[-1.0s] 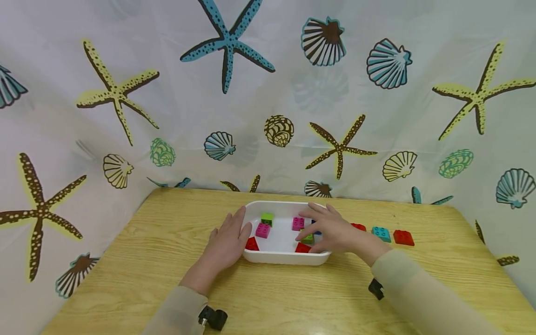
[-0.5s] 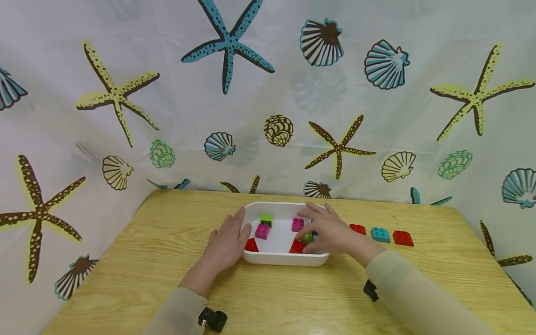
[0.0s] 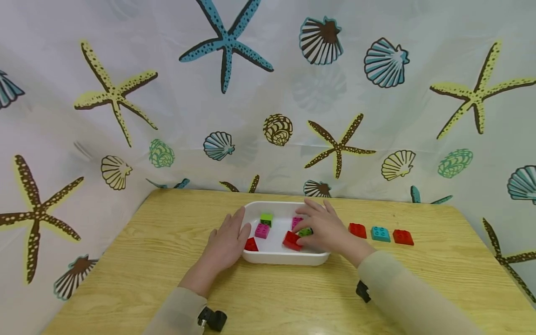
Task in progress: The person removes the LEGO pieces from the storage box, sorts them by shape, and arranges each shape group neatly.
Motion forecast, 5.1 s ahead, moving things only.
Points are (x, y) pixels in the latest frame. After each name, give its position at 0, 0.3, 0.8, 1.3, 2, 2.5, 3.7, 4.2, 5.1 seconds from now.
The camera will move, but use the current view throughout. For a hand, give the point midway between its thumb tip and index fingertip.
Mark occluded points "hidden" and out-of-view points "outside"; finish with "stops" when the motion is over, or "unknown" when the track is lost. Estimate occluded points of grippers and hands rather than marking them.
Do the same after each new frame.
red sloped LEGO brick: (292, 241) (289, 240) (289, 240) (290, 239) (290, 233) (293, 225) (319, 214) (324, 212) (328, 214)
right hand: (279, 231) (278, 228) (273, 229) (272, 233) (273, 227) (276, 219) (298, 211) (303, 208) (312, 202)

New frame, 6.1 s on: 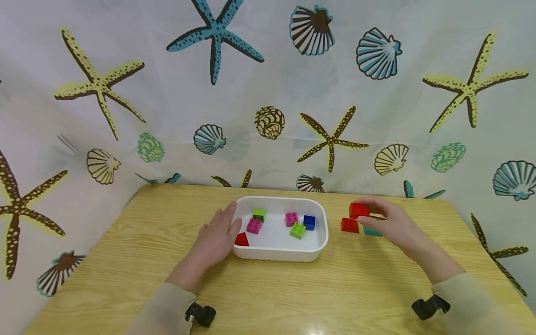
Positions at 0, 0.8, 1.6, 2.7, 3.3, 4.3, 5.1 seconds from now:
red sloped LEGO brick: (359, 211) (412, 221) (421, 233) stops
right hand: (333, 205) (381, 217) (391, 227) (390, 227) (356, 203) (255, 212) (233, 227)

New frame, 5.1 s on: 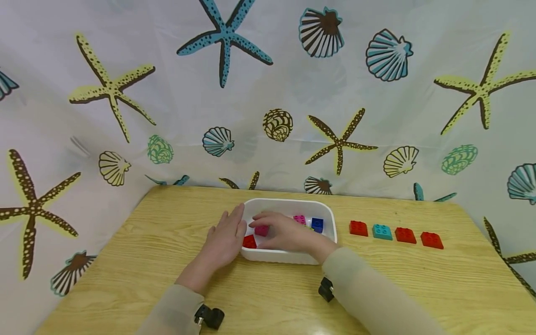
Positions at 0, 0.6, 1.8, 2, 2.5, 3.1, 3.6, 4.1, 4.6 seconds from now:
red sloped LEGO brick: (250, 242) (249, 242) (264, 217) (266, 215) (270, 215) (274, 212) (276, 210) (271, 209) (285, 203)
right hand: (241, 229) (240, 233) (251, 214) (253, 210) (253, 210) (254, 207) (254, 205) (254, 204) (267, 201)

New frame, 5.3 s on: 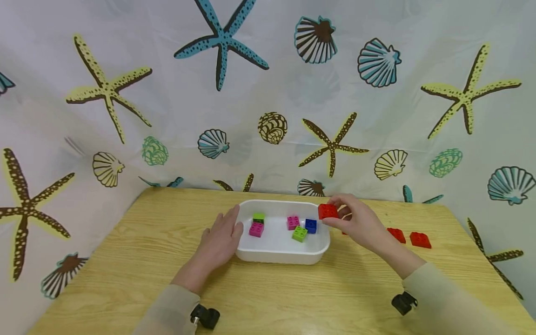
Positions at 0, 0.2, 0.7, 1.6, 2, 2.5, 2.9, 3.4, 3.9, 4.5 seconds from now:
red sloped LEGO brick: (327, 212) (350, 215) (406, 220) (447, 239) (447, 242) stops
right hand: (306, 208) (327, 211) (375, 216) (412, 233) (413, 236) (411, 237) (410, 237) (401, 220) (353, 205) (294, 199)

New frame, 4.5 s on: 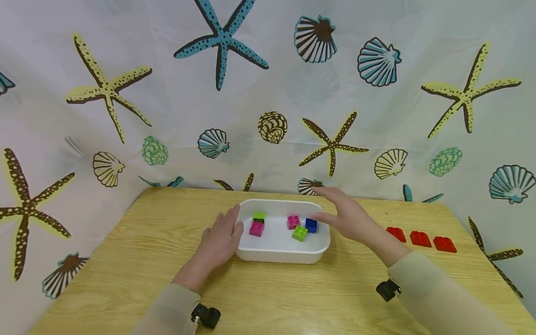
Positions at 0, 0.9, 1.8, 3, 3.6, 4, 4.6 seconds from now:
lime green square LEGO brick: (259, 217) (259, 217) (259, 218) (261, 218) (261, 218) (264, 215) (275, 211)
right hand: (294, 198) (246, 210) (242, 212) (248, 215) (248, 215) (250, 211) (261, 205)

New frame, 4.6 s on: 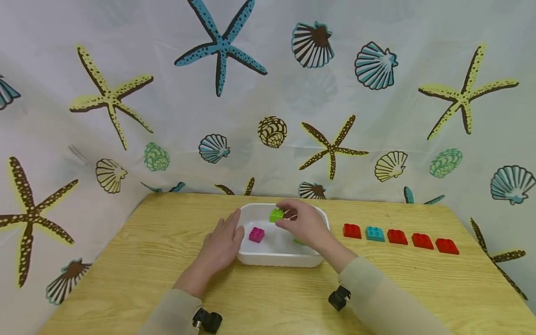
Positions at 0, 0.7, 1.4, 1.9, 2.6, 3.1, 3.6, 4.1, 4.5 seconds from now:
lime green square LEGO brick: (276, 215) (308, 221) (351, 233) (355, 247) (352, 250) (352, 249) (352, 249) (352, 251) hidden
right hand: (262, 209) (289, 215) (328, 228) (330, 240) (328, 244) (328, 243) (328, 243) (316, 217) (280, 216)

